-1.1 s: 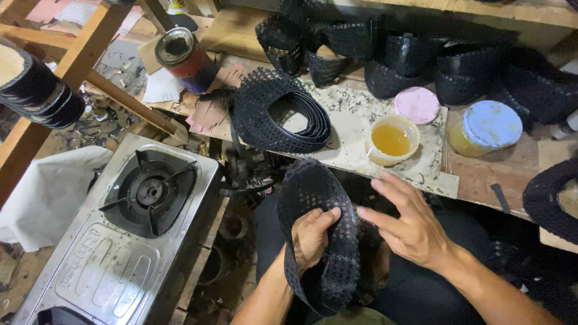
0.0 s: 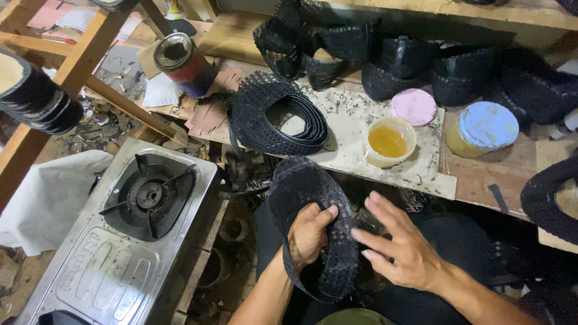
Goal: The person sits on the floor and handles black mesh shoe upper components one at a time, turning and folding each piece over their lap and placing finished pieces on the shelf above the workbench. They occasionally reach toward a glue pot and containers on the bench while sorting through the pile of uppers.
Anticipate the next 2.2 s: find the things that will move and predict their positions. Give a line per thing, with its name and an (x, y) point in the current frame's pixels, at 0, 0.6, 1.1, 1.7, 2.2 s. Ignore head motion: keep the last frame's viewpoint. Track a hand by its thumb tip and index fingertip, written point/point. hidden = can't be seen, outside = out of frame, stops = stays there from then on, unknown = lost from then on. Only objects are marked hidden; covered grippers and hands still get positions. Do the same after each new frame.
black mesh shoe upper: (314, 226) (318, 226) (311, 224) (322, 224) (340, 235)
left hand: (334, 209)/(336, 215) (335, 207)/(335, 214) (336, 217)/(331, 226) (325, 212)/(332, 210) (340, 218)/(348, 209)
right hand: (369, 249)/(356, 229) (378, 233)/(358, 223) (374, 205)/(372, 178) (379, 200)/(382, 194) (379, 238)/(363, 224)

